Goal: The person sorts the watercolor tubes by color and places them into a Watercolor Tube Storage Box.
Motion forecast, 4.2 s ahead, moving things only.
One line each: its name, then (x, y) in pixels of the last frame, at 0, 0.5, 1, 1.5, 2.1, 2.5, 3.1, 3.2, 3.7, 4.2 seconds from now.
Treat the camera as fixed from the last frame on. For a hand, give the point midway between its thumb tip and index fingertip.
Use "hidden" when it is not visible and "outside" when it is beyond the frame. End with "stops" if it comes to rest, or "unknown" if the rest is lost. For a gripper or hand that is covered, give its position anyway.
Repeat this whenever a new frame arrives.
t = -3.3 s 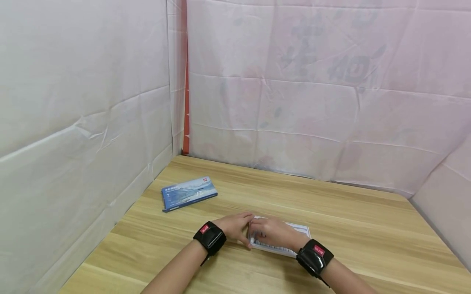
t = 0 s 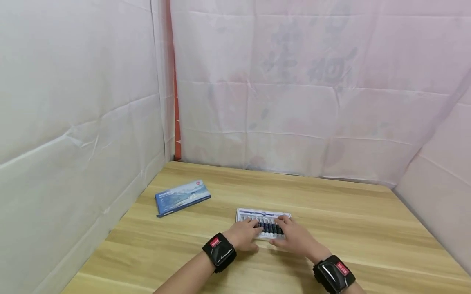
right hand: (280, 234) (281, 238) (280, 233) (289, 232) (293, 229) (295, 226) (280, 235) (279, 236) (274, 234) (273, 237)

